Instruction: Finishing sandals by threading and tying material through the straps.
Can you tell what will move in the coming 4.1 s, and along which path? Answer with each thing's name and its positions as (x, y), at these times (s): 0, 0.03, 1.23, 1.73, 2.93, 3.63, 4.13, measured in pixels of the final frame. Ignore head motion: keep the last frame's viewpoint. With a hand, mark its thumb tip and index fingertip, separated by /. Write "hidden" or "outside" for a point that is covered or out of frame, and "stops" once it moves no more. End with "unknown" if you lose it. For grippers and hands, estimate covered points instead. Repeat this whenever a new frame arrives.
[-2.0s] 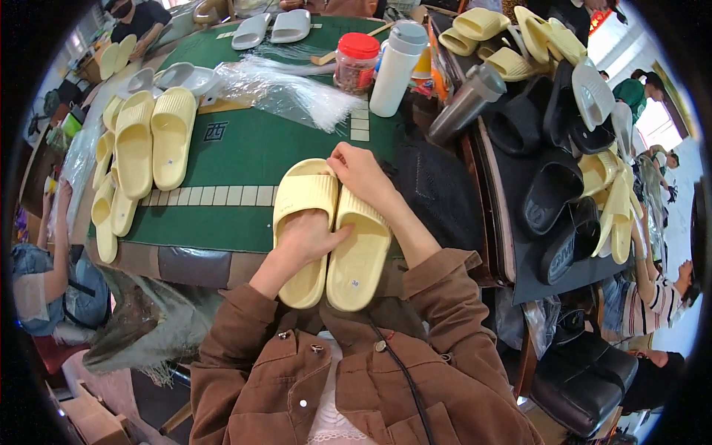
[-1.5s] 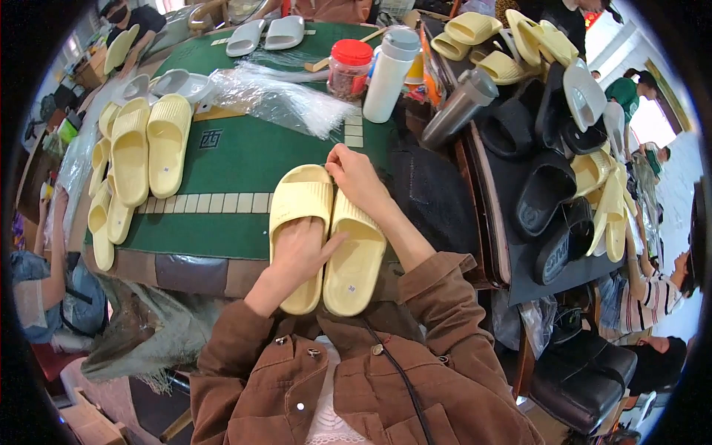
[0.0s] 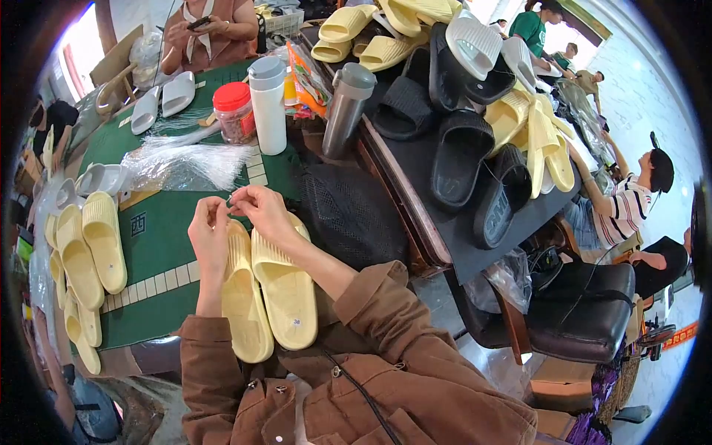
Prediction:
clear plastic tie: (229, 205) (228, 206) (232, 204) (230, 205) (233, 221) hidden hidden
right hand: (237, 200)/(233, 199) (236, 201)/(232, 201) (238, 200)/(236, 202) (233, 199)/(233, 196) (515, 220)/(514, 193) (488, 175)/(506, 181) (478, 154)/(501, 164)

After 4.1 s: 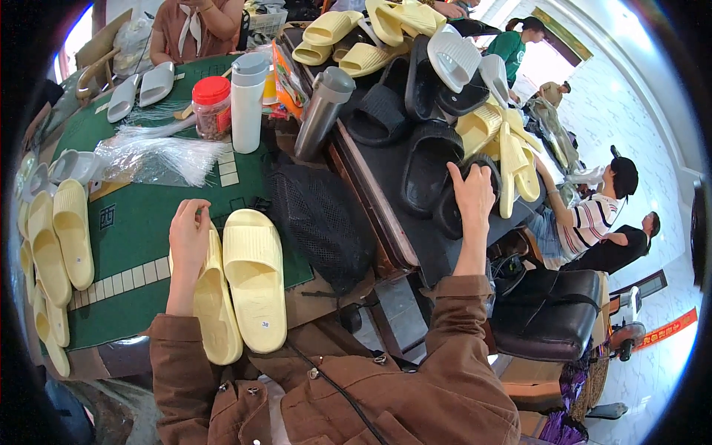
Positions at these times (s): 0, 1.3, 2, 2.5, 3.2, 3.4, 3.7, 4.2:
yellow slide sandal: (216, 298) (216, 298) (200, 280) (193, 283) (47, 298) (40, 275) (36, 254) (40, 261)
yellow slide sandal: (255, 278) (255, 278) (255, 278) (251, 275) (75, 274) (67, 253) (63, 232) (60, 246)
black slide sandal: (428, 167) (409, 195) (417, 199) (422, 202) (421, 201) (421, 202) (424, 199) (320, 227)
black slide sandal: (465, 198) (460, 201) (463, 175) (463, 174) (461, 169) (461, 169) (464, 172) (390, 165)
left hand: (205, 209)/(205, 204) (207, 209)/(208, 205) (220, 323)/(211, 286) (254, 293)/(235, 263) (83, 294)/(59, 273) (72, 273)/(53, 250) (62, 250)/(49, 232) (98, 276)/(89, 254)
right hand: (449, 164)/(471, 175) (425, 180)/(453, 192) (441, 178)/(456, 190) (446, 177)/(461, 187) (444, 176)/(459, 187) (445, 175)/(460, 186) (448, 178)/(463, 190) (377, 224)/(403, 235)

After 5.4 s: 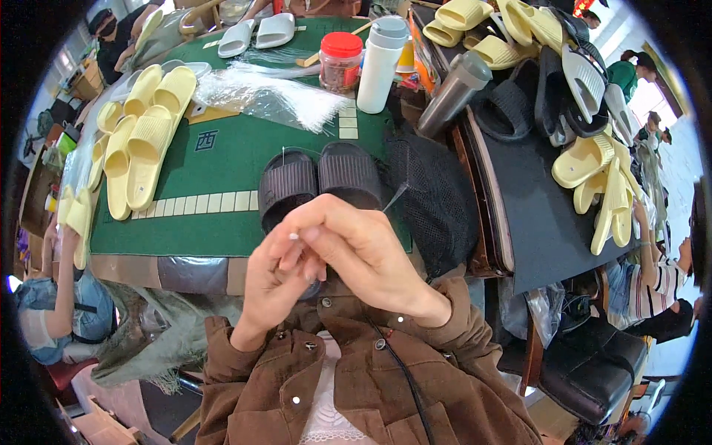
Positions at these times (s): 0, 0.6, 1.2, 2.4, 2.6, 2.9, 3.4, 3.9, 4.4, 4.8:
black slide sandal: (288, 189) (288, 189) (288, 189) (279, 218) (282, 218) stops
black slide sandal: (350, 180) (350, 180) (350, 180) (349, 212) stops
clear plastic tie: (294, 235) (376, 242) (315, 217) (322, 207) (322, 206) (324, 210) (330, 221) (329, 213) (322, 196) (323, 197)
left hand: (314, 259)/(315, 224) (294, 276)/(299, 258) (302, 252)/(304, 242) (328, 286)/(348, 257) (334, 281)/(348, 249) (336, 248)/(334, 213) (337, 238)/(336, 199) (318, 255)/(332, 224) (322, 243)/(302, 200) (333, 254)/(331, 212)
right hand: (313, 227)/(289, 232) (516, 181)/(512, 172) (355, 219)/(350, 207) (332, 194)/(336, 202) (332, 193)/(337, 200) (332, 199)/(337, 199) (357, 231)/(353, 215) (355, 218)/(357, 214) (342, 212)/(342, 207) (345, 212)/(343, 205)

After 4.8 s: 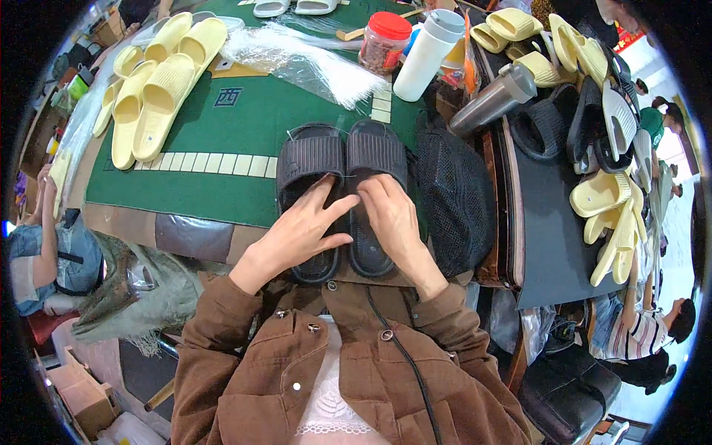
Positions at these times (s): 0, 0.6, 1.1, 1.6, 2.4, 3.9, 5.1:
black slide sandal: (309, 195) (311, 194) (310, 194) (312, 193) (313, 193) (315, 212) (315, 212)
black slide sandal: (375, 197) (376, 196) (375, 196) (375, 196) (377, 202) (377, 211) (377, 211)
clear plastic tie: (347, 176) (347, 176) (346, 176) (351, 176) (348, 132) (339, 117) (356, 109)
left hand: (346, 236)/(353, 193) (351, 229)/(357, 190) (350, 225)/(359, 191) (357, 217)/(356, 192) (353, 197)/(353, 187) (334, 118)/(338, 109) (347, 112)/(351, 111)
right hand: (366, 195)/(366, 188) (377, 200)/(367, 182) (383, 126)/(378, 118) (379, 115)/(386, 117) (393, 123)/(397, 120) (343, 107)/(341, 114) (367, 103)/(353, 104)

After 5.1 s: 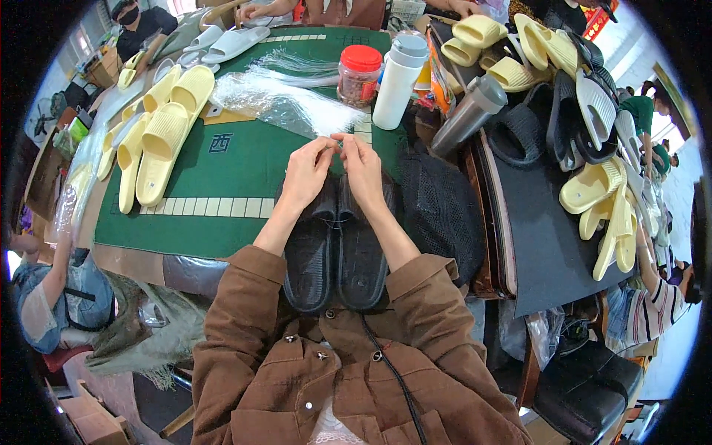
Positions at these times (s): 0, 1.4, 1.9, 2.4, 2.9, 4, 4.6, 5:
black slide sandal: (311, 245) (311, 245) (311, 245) (311, 245) (311, 245) (311, 245) (301, 225) (247, 228)
black slide sandal: (363, 245) (363, 245) (363, 245) (363, 245) (363, 245) (363, 245) (364, 232) (304, 233)
yellow slide sandal: (614, 231) (614, 231) (614, 231) (614, 231) (612, 228) (537, 247) stops
yellow slide sandal: (626, 245) (626, 245) (626, 245) (626, 245) (626, 245) (561, 225) (556, 213) (556, 208)
clear plastic tie: (338, 145) (330, 144) (323, 149) hidden hidden hidden hidden hidden
left hand: (330, 149)/(334, 147) (327, 154)/(328, 148) (318, 146)/(323, 132) (322, 151)/(327, 140) (325, 155)/(330, 149) (317, 148)/(324, 142) (349, 263)/(353, 228) (299, 228)/(293, 216)
right hand: (348, 138)/(336, 140) (340, 139)/(332, 131) (403, 117)/(384, 107) (645, 316)/(647, 291) (615, 224)/(610, 228) (538, 273)/(545, 275) (563, 275)/(579, 251) (561, 246)/(565, 231)

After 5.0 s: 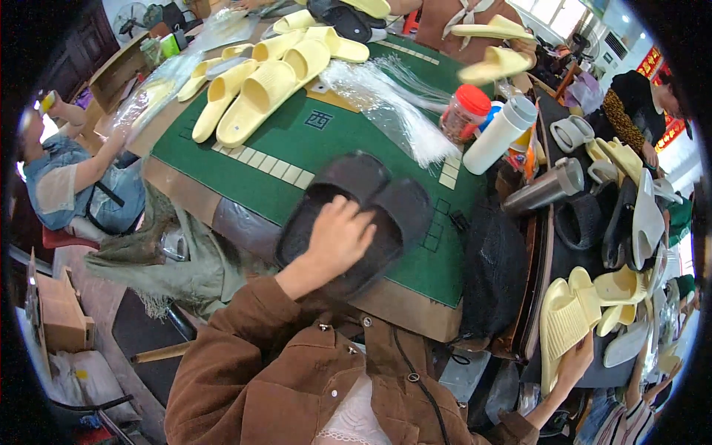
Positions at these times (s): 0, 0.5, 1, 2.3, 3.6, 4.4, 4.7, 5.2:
black slide sandal: (325, 208) (170, 103) (188, 125) stops
black slide sandal: (382, 236) (213, 102) (219, 105) stops
yellow slide sandal: (561, 332) (559, 332) (521, 313) (365, 240) (382, 240) stops
yellow slide sandal: (586, 300) (584, 304) (555, 272) (415, 262) (434, 263) stops
clear plastic tie: hidden hidden hidden (496, 238) (455, 288) (349, 308) (354, 300) (394, 262)
left hand: (371, 229)/(370, 216) (201, 100)/(194, 92) (224, 116)/(223, 98) (369, 220)/(377, 203) (370, 309)/(378, 306) (331, 306)/(335, 301) (332, 296)/(336, 290) (375, 257)/(374, 255)
right hand: (577, 335)/(585, 323) (575, 338)/(584, 325) (548, 309)/(556, 295) (448, 252)/(449, 249) (492, 286)/(494, 258) (374, 319)/(370, 304) (378, 309)/(379, 305) (411, 269)/(412, 263)

